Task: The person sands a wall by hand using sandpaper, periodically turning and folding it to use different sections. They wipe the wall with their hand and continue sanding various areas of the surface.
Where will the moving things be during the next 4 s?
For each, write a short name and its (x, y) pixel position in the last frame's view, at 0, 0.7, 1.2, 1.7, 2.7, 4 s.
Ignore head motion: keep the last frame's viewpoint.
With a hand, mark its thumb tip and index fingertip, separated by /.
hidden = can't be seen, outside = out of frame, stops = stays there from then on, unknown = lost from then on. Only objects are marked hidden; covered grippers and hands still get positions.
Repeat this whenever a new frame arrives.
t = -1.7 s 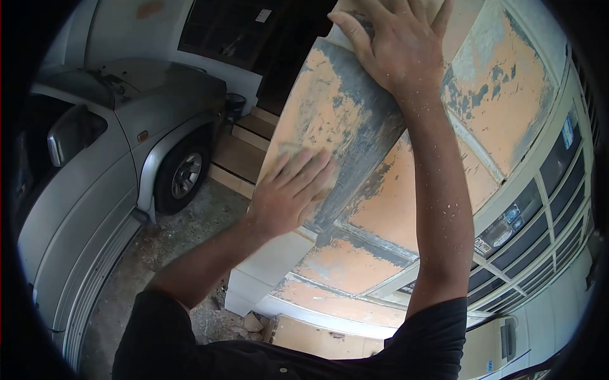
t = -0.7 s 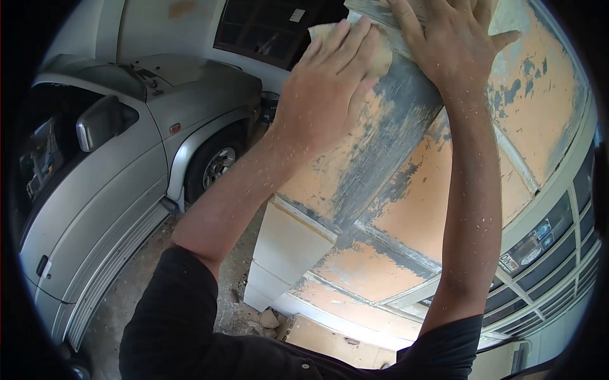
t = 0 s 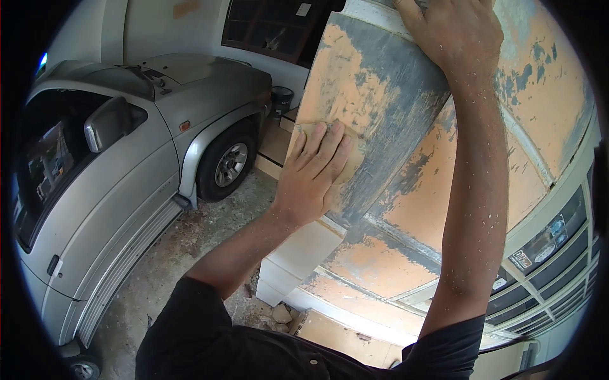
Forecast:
folded sandpaper sheet: (328, 145) (359, 94) (355, 98) (361, 71) (366, 75) (347, 54)
left hand: (340, 168)/(348, 135) (356, 123)/(366, 94) (353, 136)/(358, 88) (334, 93)/(359, 48) (353, 91)/(365, 54) (333, 79)/(351, 45)

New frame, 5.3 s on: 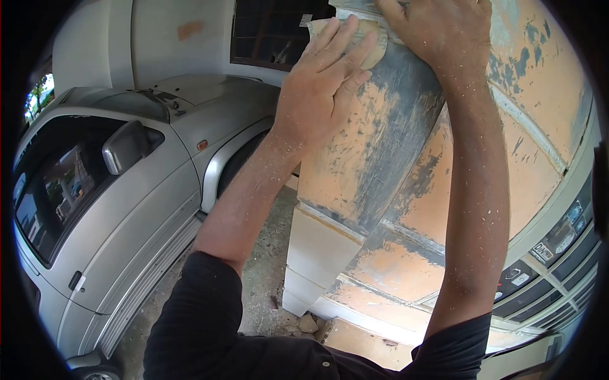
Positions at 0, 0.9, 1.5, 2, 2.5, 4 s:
folded sandpaper sheet: (354, 43) (351, 87) (369, 62) (357, 195) (340, 189) (327, 209)
left hand: (367, 85)/(377, 48) (355, 106)/(358, 61) (369, 98)/(372, 50) (354, 211)/(366, 178) (348, 207)/(336, 167) (324, 217)/(334, 191)

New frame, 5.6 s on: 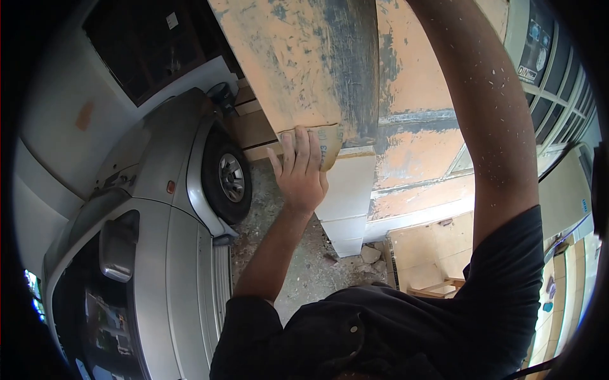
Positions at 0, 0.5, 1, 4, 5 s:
folded sandpaper sheet: hidden (317, 29) outside hidden (407, 147)

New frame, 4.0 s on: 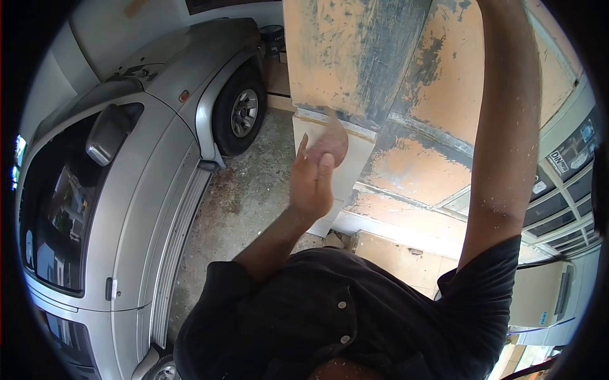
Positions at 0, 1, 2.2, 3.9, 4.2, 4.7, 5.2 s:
folded sandpaper sheet: hidden (406, 146) outside (402, 17) outside outside outside

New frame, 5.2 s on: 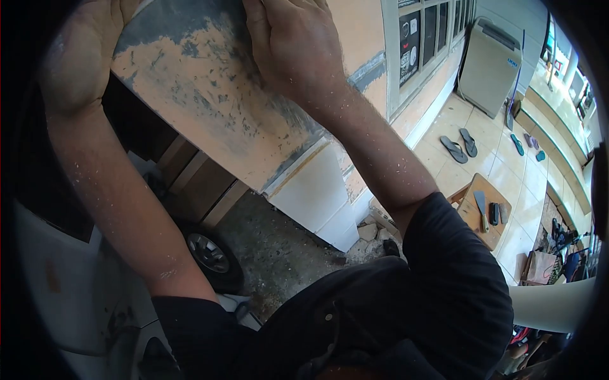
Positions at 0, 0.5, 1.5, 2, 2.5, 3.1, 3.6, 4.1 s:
folded sandpaper sheet: (253, 24) (254, 64) hidden hidden (223, 78) (178, 28) (184, 70) (235, 50)
right hand: (246, 20)/outside (251, 114)/(236, 70) unknown

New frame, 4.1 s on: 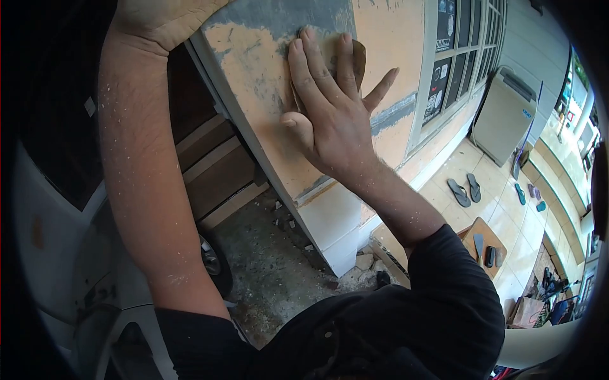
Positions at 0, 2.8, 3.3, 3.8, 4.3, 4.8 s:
folded sandpaper sheet: (328, 66) hidden hidden (269, 80) (390, 169) (418, 186)

